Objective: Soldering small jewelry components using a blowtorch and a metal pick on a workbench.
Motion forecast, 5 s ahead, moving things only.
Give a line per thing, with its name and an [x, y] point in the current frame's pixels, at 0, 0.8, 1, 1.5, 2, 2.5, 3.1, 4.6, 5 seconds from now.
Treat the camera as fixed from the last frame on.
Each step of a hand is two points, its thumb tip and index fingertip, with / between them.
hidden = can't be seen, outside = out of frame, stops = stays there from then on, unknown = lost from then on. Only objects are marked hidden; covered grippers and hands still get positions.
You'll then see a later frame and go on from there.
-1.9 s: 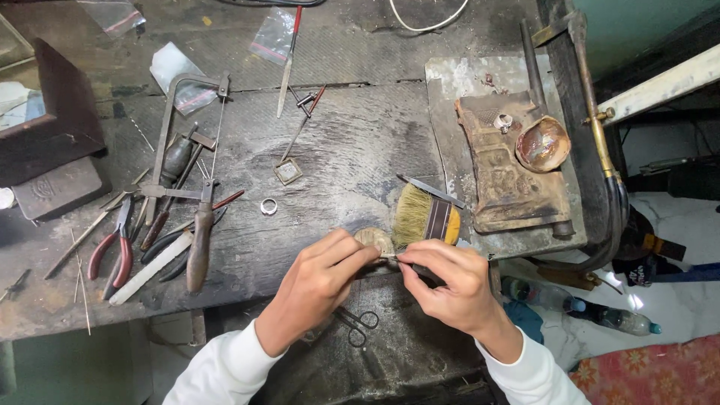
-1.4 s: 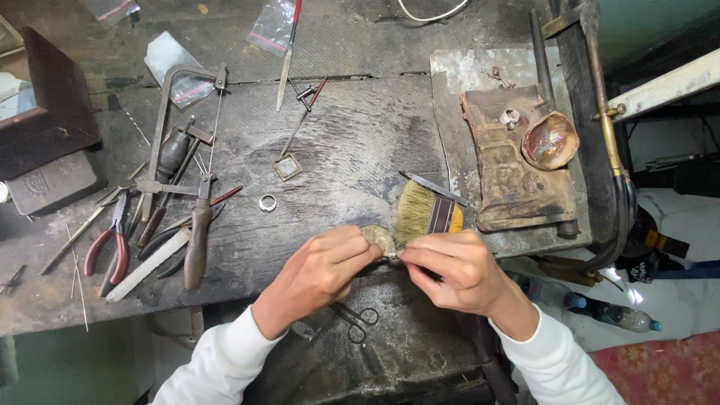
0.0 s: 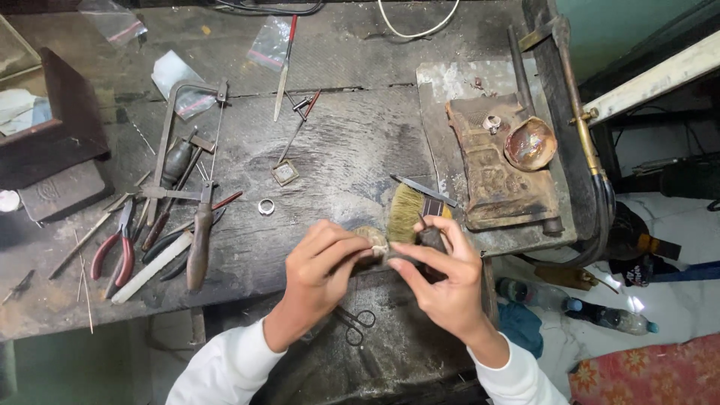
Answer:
small silver ring with prong setting: [380, 250] [370, 261] [376, 251] stops
metal pick tool with stubby dark handle: [430, 243] [412, 243] [420, 236] [424, 236] [424, 265] [425, 267] [426, 266] [420, 259] [415, 264]
left hand: [365, 248]/[367, 244] [367, 253]/[367, 257] [369, 255]/[366, 247] [360, 252]/[370, 245] [360, 255]/[367, 254] [348, 251]/[368, 252] [352, 251]/[371, 250] [355, 252]/[361, 265] [353, 251]/[362, 261]
right hand: [394, 259]/[396, 243] [369, 277]/[377, 256] [385, 256]/[384, 243] [396, 252]/[397, 223] [403, 259]/[399, 252] [400, 260]/[397, 255] [402, 259]/[398, 252] [399, 254]/[400, 256] [397, 261]/[390, 260]

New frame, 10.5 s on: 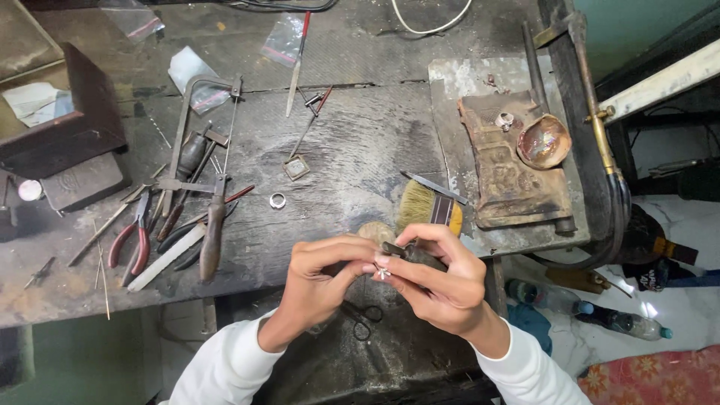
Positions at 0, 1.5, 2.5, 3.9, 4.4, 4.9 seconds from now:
small silver ring with prong setting: [381, 271] [379, 275] [373, 256] [364, 248] [362, 241] [363, 241]
metal pick tool with stubby dark handle: [414, 256] [403, 254] [403, 233] [411, 225] [427, 218] [427, 227]
left hand: [374, 259]/[378, 262] [376, 267]/[386, 266] [376, 278]/[388, 264] [365, 260]/[383, 248] [359, 254]/[377, 243] [360, 255]/[379, 244]
right hand: [384, 271]/[381, 259] [373, 279]/[384, 266] [373, 290]/[374, 236] [384, 273]/[383, 225] [429, 227]/[437, 192] [425, 220]/[420, 204]

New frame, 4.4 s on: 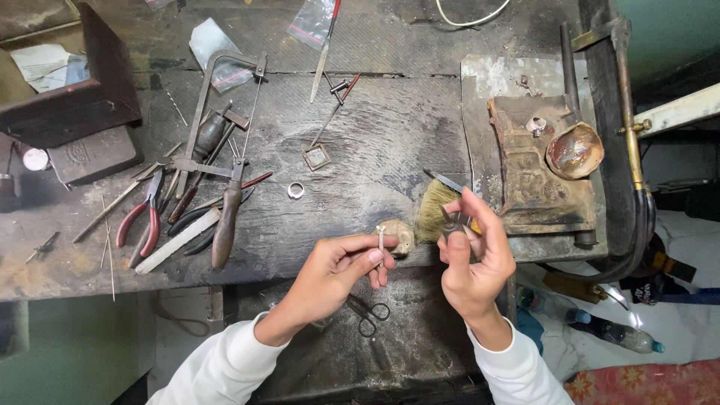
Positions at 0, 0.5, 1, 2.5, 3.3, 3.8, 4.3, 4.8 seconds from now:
small silver ring with prong setting: [381, 240] [383, 240] [384, 241] [385, 236] [386, 240] [403, 249] [404, 246] [407, 244]
metal pick tool with stubby dark handle: [454, 223] [452, 231] [449, 233] [443, 237] [437, 244] [451, 262] [452, 258] [449, 256]
left hand: [378, 254]/[397, 243] [380, 255]/[399, 245] [380, 256]/[399, 246] [385, 253]/[395, 247] [386, 254]/[396, 253] [388, 247]/[398, 252] [392, 241]/[397, 255] [396, 243]/[401, 256]
right hand: [457, 233]/[466, 196] [451, 225]/[446, 207] [445, 225]/[439, 208] [433, 229]/[428, 211] [424, 229]/[413, 219] [423, 252]/[422, 254] stops

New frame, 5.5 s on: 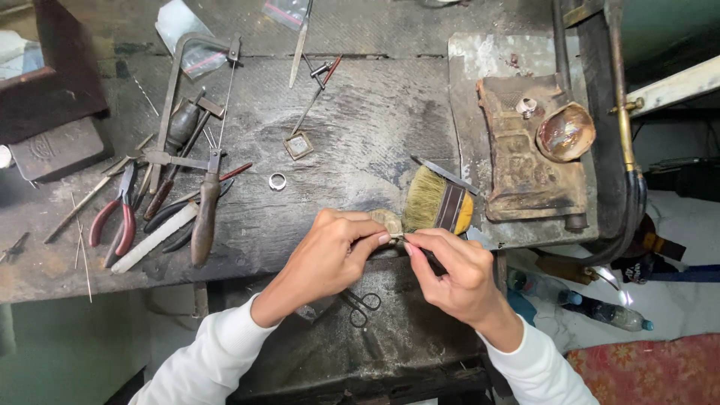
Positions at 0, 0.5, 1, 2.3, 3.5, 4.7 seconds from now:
metal pick tool with stubby dark handle: [429, 258] [439, 235] [435, 228] [451, 252] [442, 248] [437, 255]
left hand: [382, 236]/[391, 246] [384, 243]/[390, 249] [399, 251]/[395, 264] [390, 245]/[384, 243] [383, 242]/[377, 252] [381, 243]/[383, 248]
right hand: [413, 244]/[406, 246] [406, 243]/[407, 240] [408, 238]/[402, 229] [420, 243]/[420, 240] [414, 240]/[407, 242] [413, 244]/[409, 248]

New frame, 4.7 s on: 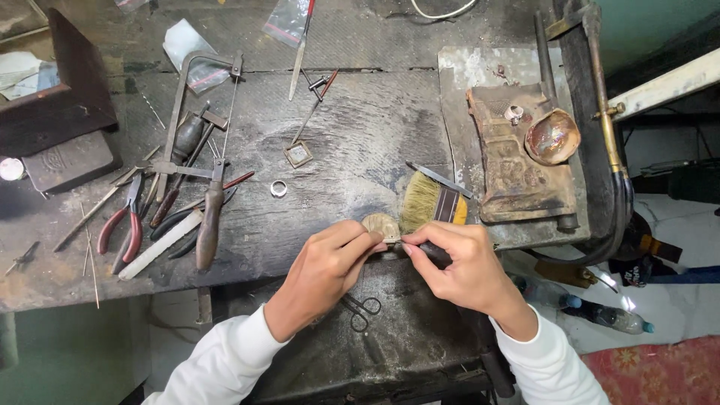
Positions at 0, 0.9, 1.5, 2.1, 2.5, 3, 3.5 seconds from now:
small silver ring with prong setting: [390, 240] [392, 241] [383, 233] [364, 226] [353, 223] [354, 242] [338, 229]
metal pick tool with stubby dark handle: [433, 253] [430, 258] [428, 224] [398, 215] [389, 178] [344, 98] [339, 123]
left hand: [380, 243]/[382, 248] [382, 245]/[367, 258] [383, 241]/[378, 241] [372, 245]/[363, 242] [356, 234]/[352, 230] [345, 237]/[354, 232] [328, 235]/[330, 231]
right hand: [411, 244]/[407, 248] [409, 249]/[407, 243] [397, 233]/[390, 219] [376, 225]/[364, 207] [385, 186]/[367, 163] [361, 112]/[343, 80] [428, 228]/[423, 214]

